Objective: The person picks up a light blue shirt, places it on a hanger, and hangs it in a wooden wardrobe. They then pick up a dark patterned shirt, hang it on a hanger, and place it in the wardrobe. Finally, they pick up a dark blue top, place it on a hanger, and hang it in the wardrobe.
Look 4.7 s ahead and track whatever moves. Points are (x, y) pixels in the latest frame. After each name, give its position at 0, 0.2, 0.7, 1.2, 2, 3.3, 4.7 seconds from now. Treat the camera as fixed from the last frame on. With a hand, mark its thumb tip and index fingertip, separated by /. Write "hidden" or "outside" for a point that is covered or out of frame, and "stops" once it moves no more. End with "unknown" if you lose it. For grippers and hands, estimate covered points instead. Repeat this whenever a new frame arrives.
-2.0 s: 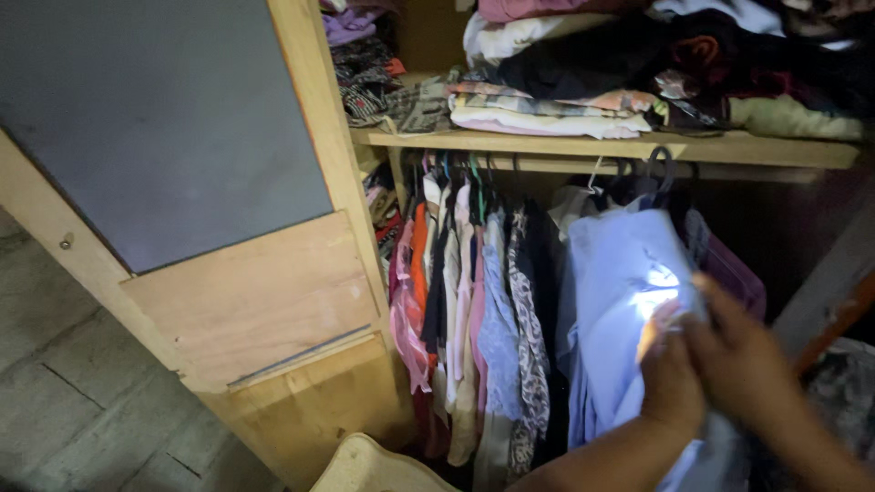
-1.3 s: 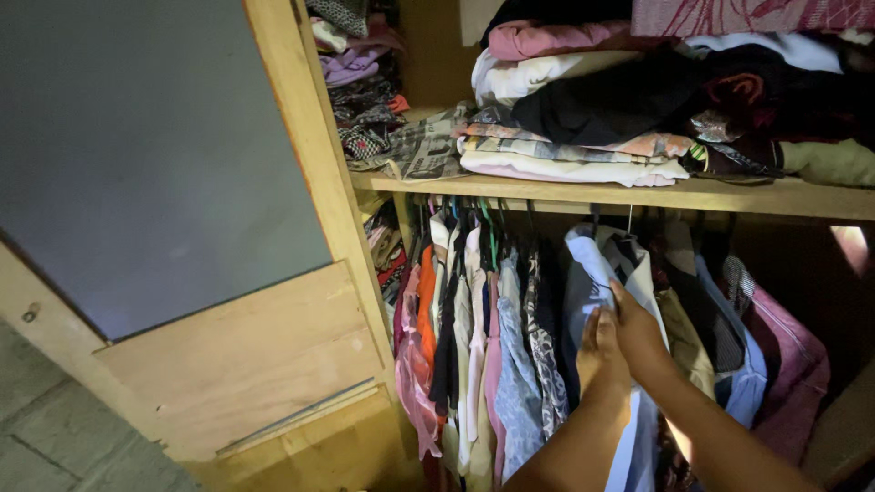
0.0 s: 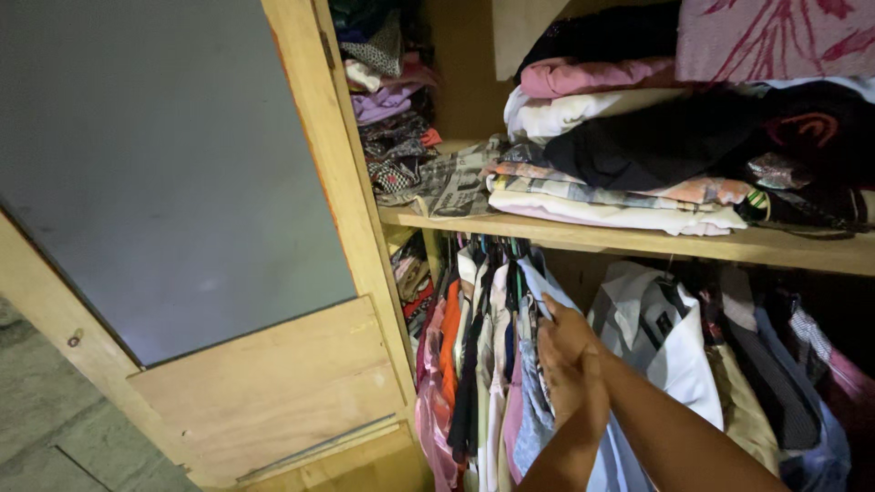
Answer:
light blue shirt: (602, 417) (593, 386) (598, 379) (598, 379) (598, 379) hidden hidden
left hand: (591, 346)/(540, 324) (630, 357)/(593, 312) outside/(832, 378) outside unknown
right hand: (541, 317)/(537, 304) (572, 327)/(568, 314) (791, 416)/(790, 396) outside unknown

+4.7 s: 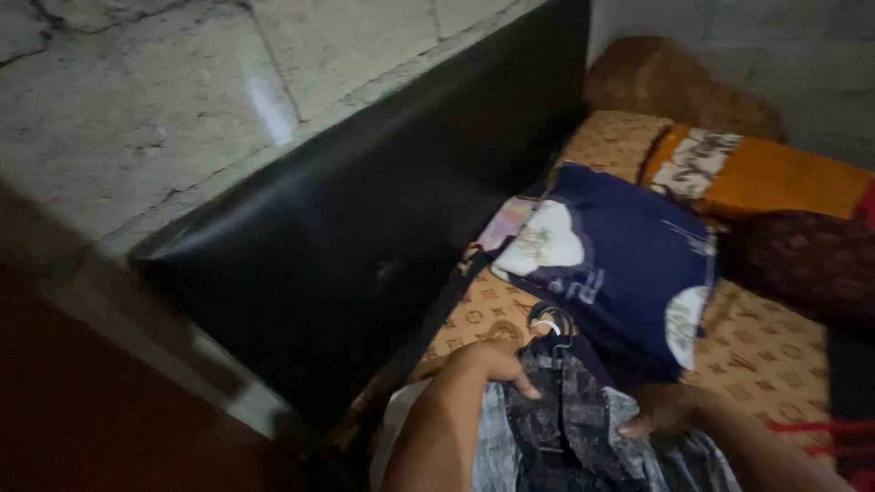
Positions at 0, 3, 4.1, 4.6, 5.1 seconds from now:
black plastic hanger: (551, 328) outside hidden hidden hidden

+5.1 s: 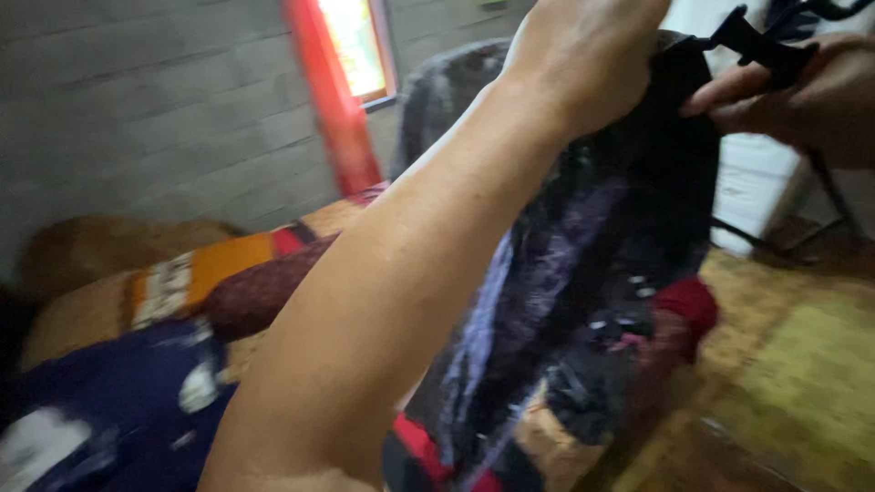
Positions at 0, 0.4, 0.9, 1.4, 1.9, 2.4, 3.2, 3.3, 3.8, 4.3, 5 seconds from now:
dark gray patterned shirt: (574, 260) (749, 242) (730, 253) (811, 171) (786, 274) (728, 263) (705, 274) (705, 274) (711, 272) (729, 279) (668, 286)
black plastic hanger: (759, 75) outside outside (843, 43) (794, 39) (841, 59) outside outside outside outside (845, 202)
left hand: (642, 42)/(657, 7) (768, 45)/outside (774, 88)/(752, 69) (716, 156)/(733, 140) (710, 64)/(707, 53) (752, 89)/(737, 82) (810, 92)/(827, 98) (780, 91)/(801, 82) (735, 120)/(771, 75) (735, 129)/(764, 69) (728, 144)/(763, 110)
right hand: (702, 120)/(690, 106) (801, 143)/(782, 91) (812, 277)/(802, 269) outside outside outside outside outside outside outside outside

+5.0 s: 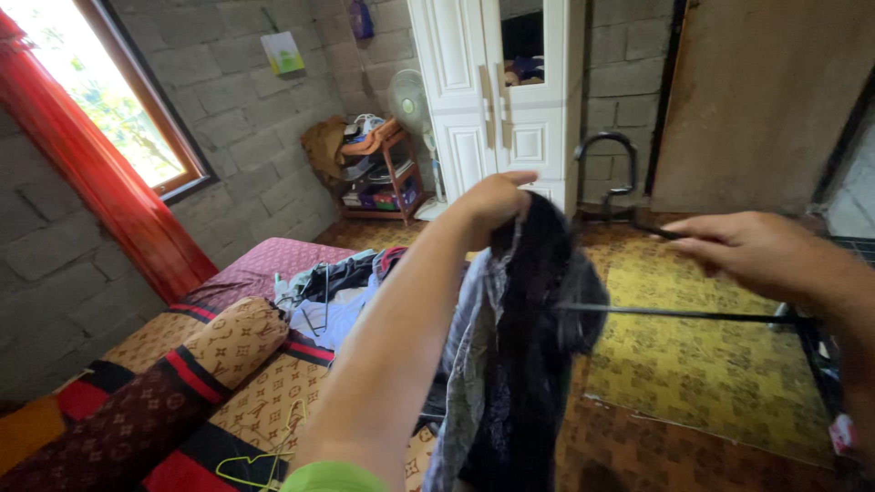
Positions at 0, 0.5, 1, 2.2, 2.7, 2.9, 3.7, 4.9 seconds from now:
dark gray patterned shirt: (517, 342) (503, 338) (548, 334) (547, 340) (538, 362) (530, 368) (505, 359) (569, 332)
black plastic hanger: (612, 243) (706, 188) (631, 223) (582, 248) (564, 256) (556, 259) (524, 246) (485, 219)
left hand: (523, 213)/(540, 179) (483, 185)/(494, 189) (558, 188)/(568, 155) (542, 193)/(558, 175) (556, 245)/(572, 229) (551, 243)/(554, 232) (519, 205)/(527, 189) (496, 235)/(503, 202)
right hand: (679, 243)/(674, 235) (798, 204)/(769, 191) (703, 250)/(697, 233) (633, 271)/(625, 249) (598, 284)/(597, 284) (597, 284)/(588, 290) (537, 373)/(523, 327) (671, 209)/(668, 205)

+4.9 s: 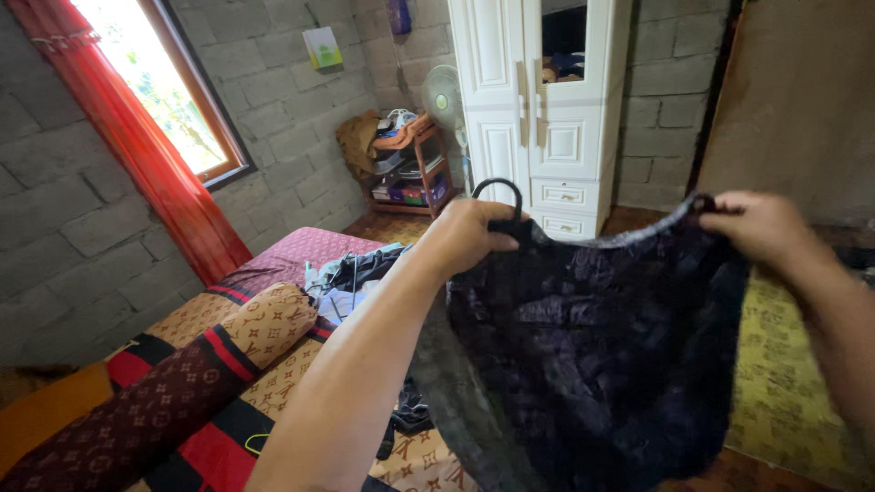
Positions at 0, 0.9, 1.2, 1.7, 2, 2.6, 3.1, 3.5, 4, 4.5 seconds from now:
dark gray patterned shirt: (588, 348) (554, 313) (563, 308) (586, 335) (579, 341) (563, 327) (583, 313) (591, 298) (556, 304) (536, 285)
black plastic hanger: (506, 230) (511, 177) (509, 164) (538, 197) (581, 193) (571, 173) (607, 139) (606, 120) (531, 125) (508, 110)
left hand: (516, 247)/(525, 213) (525, 189)/(509, 167) (530, 178)/(505, 163) (530, 157)/(525, 150) (592, 147)/(593, 141) (581, 124)/(583, 105) (494, 225)/(496, 217) (521, 205)/(504, 166) (525, 149)/(503, 144) (502, 138)/(486, 123)
right hand: (702, 226)/(699, 222) (660, 205)/(652, 192) (632, 216)/(623, 205) (651, 229)/(646, 221) (650, 213)/(646, 216) (575, 176)/(579, 158) (611, 120)/(604, 125) (610, 102)/(608, 108) (697, 190)/(718, 180) (705, 241)/(698, 228)

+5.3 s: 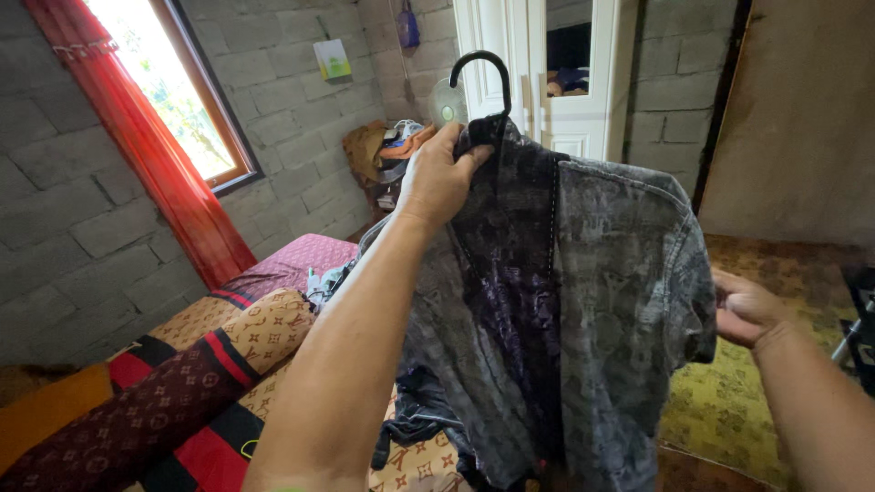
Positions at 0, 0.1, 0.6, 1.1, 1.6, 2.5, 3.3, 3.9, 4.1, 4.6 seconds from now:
dark gray patterned shirt: (533, 301) (534, 300) (547, 309) (535, 311) (511, 323) (500, 325) (525, 324) (556, 325) (579, 303) (547, 327)
black plastic hanger: (492, 123) (493, 122) (510, 135) (506, 138) (453, 155) (453, 174) (439, 158) (537, 146) (574, 121) (508, 149)
left hand: (487, 149)/(472, 138) (488, 150)/(475, 138) (504, 160)/(486, 152) (502, 167)/(484, 161) (455, 181)/(441, 173) (454, 198)/(441, 189) (444, 184)/(433, 176) (496, 163)/(498, 158) (464, 206)/(471, 196) (447, 241)/(440, 218)
right hand: (698, 276)/(676, 270) (688, 290)/(670, 294) (681, 339)/(674, 339) (656, 334)/(653, 338) (720, 318)/(709, 318) (653, 310)/(643, 310) (759, 257)/(757, 251) (625, 202)/(619, 187) (657, 172)/(649, 170) (594, 178)/(594, 176)

